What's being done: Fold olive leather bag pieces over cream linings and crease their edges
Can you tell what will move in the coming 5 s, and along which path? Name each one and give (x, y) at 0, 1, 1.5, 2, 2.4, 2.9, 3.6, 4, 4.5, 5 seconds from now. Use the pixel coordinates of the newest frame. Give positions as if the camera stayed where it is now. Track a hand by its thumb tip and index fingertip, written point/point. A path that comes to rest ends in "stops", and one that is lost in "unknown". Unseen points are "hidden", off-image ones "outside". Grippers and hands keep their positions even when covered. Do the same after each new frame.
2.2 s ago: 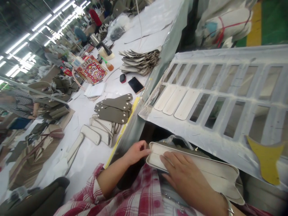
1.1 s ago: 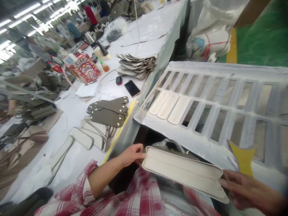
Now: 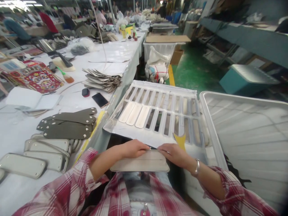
olive leather bag piece with cream lining: (140, 162) (146, 166) (140, 162) (138, 158) (138, 159) (143, 159) (139, 159) stops
right hand: (161, 150)/(157, 152) (160, 154)/(159, 154) (147, 151)/(140, 152) (130, 149)/(125, 151) (116, 149)/(115, 154) (151, 150)/(145, 147) (166, 174)/(166, 177) (164, 170)/(164, 170) (165, 170)/(167, 176) (163, 168)/(166, 182)

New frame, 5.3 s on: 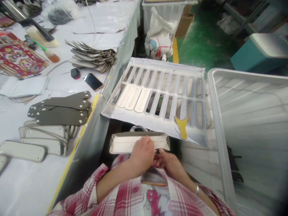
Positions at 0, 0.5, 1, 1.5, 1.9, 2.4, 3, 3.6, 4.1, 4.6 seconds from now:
olive leather bag piece with cream lining: (137, 142) (141, 141) (141, 141) (138, 142) (137, 142) (132, 141) (129, 140) (139, 143) (146, 145) (140, 147)
left hand: (153, 149)/(152, 148) (144, 149)/(142, 151) (143, 149)/(141, 150) (126, 149)/(124, 151) (126, 148)/(124, 149) (113, 148)/(111, 150) (106, 148)/(106, 150) unknown
right hand: (159, 148)/(154, 160) (155, 148)/(151, 155) (147, 148)/(143, 156) (142, 148)/(138, 155) (135, 148)/(132, 156) (125, 147)/(122, 155) (113, 146)/(110, 157) unknown

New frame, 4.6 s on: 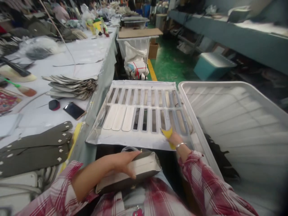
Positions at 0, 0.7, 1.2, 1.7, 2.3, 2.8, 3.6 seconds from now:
yellow plastic scraper tool: (169, 136) (176, 136) (159, 152) (160, 153) (161, 158) (164, 166) (178, 169)
left hand: (133, 179)/(143, 151) (151, 165)/(160, 154) (153, 151)/(159, 156) (149, 140)/(155, 154) (152, 150)/(152, 157) (156, 157)/(160, 152) (155, 161)/(154, 154)
right hand: (168, 136)/(172, 136) (171, 140)/(173, 141) (159, 153)/(159, 151) (151, 143)/(158, 146) (152, 146)/(158, 150) (155, 153)/(159, 156) (178, 169)/(175, 171)

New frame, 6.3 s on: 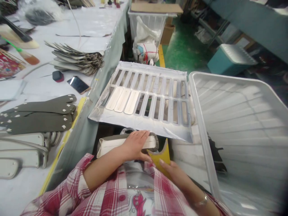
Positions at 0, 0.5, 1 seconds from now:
yellow plastic scraper tool: (163, 161) (170, 153) hidden
left hand: (151, 162)/(150, 132) (159, 155)/(153, 131) (158, 153)/(154, 131)
right hand: (160, 159)/(155, 165) (164, 150)/(165, 162) unknown

